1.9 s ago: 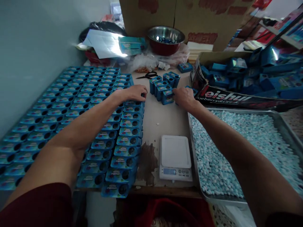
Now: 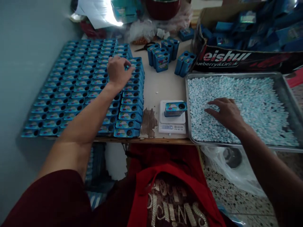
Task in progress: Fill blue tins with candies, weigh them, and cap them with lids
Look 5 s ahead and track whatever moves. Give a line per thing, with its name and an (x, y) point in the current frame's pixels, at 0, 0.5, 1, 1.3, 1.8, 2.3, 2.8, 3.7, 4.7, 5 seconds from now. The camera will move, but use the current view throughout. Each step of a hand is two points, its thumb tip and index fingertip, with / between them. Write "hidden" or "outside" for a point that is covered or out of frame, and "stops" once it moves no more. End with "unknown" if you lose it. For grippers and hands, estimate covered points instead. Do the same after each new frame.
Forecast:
blue candy tin: hidden (127, 50) (142, 55) (166, 63) (170, 80) stops
handful of white and blue candies: hidden hidden hidden hidden hidden (234, 102) (241, 104) (206, 106) (190, 97) (223, 105)
left hand: (139, 65)/(134, 67) (152, 61)/(137, 63) (147, 47)/(141, 48) (171, 60)/(162, 58) (162, 54)/(149, 54) unknown
right hand: (207, 109)/(207, 103) (211, 107)/(211, 105) (201, 114)/(206, 103) (201, 112)/(203, 108) (217, 101)/(218, 105) (233, 91)/(233, 97) (237, 96)/(240, 95) (191, 98)/(198, 100) (177, 105)/(184, 99) (212, 94)/(222, 96)

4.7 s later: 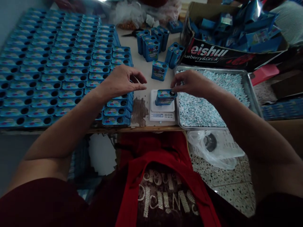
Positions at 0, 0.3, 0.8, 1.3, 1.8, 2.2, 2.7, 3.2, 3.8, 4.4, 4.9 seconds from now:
handful of white and blue candies: (179, 85) (205, 94) (195, 105) (204, 106) (203, 103) (207, 105) (190, 87) (179, 89) (177, 87) hidden hidden
left hand: (147, 88)/(145, 85) (142, 101)/(142, 100) (160, 107)/(158, 108) (158, 108)/(155, 109) (167, 111)/(166, 111) (182, 115)/(188, 110) (135, 96)/(134, 81) (157, 97)/(156, 84) (150, 98)/(151, 85) (158, 102)/(160, 84) (156, 103)/(155, 87)
right hand: (167, 92)/(174, 87) (197, 84)/(205, 86) (190, 102)/(190, 98) (200, 104)/(200, 102) (198, 104)/(199, 100) (199, 101)/(202, 105) (185, 90)/(187, 85) (172, 94)/(172, 93) (173, 91)/(172, 92) (183, 96)/(183, 94) (168, 96)/(170, 93)

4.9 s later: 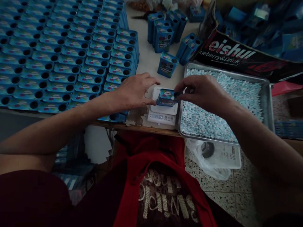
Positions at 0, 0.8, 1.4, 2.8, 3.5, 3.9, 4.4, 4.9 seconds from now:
handful of white and blue candies: hidden hidden hidden (203, 105) hidden hidden (206, 101) (191, 88)
left hand: (157, 104)/(160, 85) (158, 101)/(159, 86) (157, 100)/(158, 83) (155, 103)/(156, 85) (156, 99)/(153, 85) (156, 100)/(152, 84) (160, 99)/(155, 83) (153, 99)/(151, 84)
right hand: (172, 98)/(175, 95) (172, 115)/(167, 110) (191, 107)/(188, 102) (196, 104)/(200, 104) (175, 90)/(178, 86) (188, 116)/(186, 108) (198, 101)/(203, 98) (180, 94)/(185, 90)

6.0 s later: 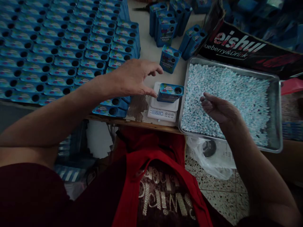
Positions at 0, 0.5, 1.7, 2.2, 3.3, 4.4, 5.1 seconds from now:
blue candy tin: (170, 93) (174, 92) (133, 24) stops
blue candy tin: (170, 59) (170, 59) (173, 59) (172, 92) (170, 93) (216, 77) (171, 91)
handful of white and blue candies: (205, 101) (205, 88) (211, 89) (202, 82) (190, 80) (206, 93) (204, 98)
left hand: (163, 92)/(162, 74) (175, 102)/(184, 91) (172, 64)/(178, 57) (159, 103)/(172, 82) (161, 96)/(165, 75) (214, 84)/(221, 86) (170, 98)/(167, 82)
right hand: (201, 97)/(206, 96) (202, 81)/(203, 81) (209, 81)/(211, 80) (188, 84)/(196, 81) (177, 90)/(184, 82) (214, 86)/(212, 85) (199, 88)/(203, 90)

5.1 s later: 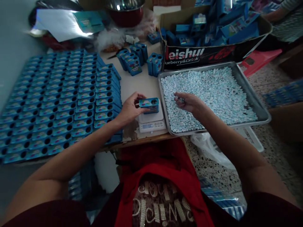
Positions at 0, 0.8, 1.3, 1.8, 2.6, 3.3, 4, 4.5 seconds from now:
handful of white and blue candies: (180, 100) (169, 97) (158, 97) (161, 98) (161, 98) (161, 98) hidden hidden
left hand: (150, 111)/(144, 99) (128, 104)/(122, 94) (139, 103)/(134, 95) (139, 106)/(135, 97) (139, 107)/(137, 98) (150, 108)/(148, 96) (143, 109)/(141, 98) (143, 112)/(142, 97)
right hand: (173, 94)/(176, 94) (160, 95)/(163, 92) (149, 99)/(155, 96) (151, 95)/(155, 95) unknown

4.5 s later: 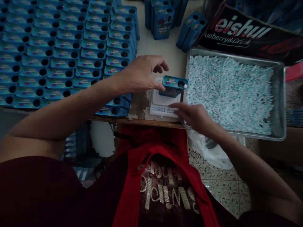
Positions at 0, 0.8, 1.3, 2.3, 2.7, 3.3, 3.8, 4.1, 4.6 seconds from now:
blue candy tin: (173, 86) (173, 86) (173, 86) (216, 76) (211, 71) (173, 87) stops
handful of white and blue candies: hidden hidden hidden (203, 85) (202, 88) (207, 89) (215, 97) (217, 88) (197, 85)
left hand: (166, 92)/(168, 73) (151, 92)/(153, 78) (162, 97)/(168, 75) (210, 73)/(216, 77) (204, 74)/(207, 69) (169, 95)/(163, 74) (139, 92)/(130, 67) (132, 88)/(124, 63) (150, 91)/(148, 70)
right hand: (177, 110)/(171, 108) (166, 119)/(164, 120) (200, 93)/(201, 92) (213, 77)/(210, 79) (212, 76)/(211, 77) (204, 80)/(210, 81) (206, 88)/(207, 85) (207, 77)/(210, 75) (182, 66)/(186, 72)

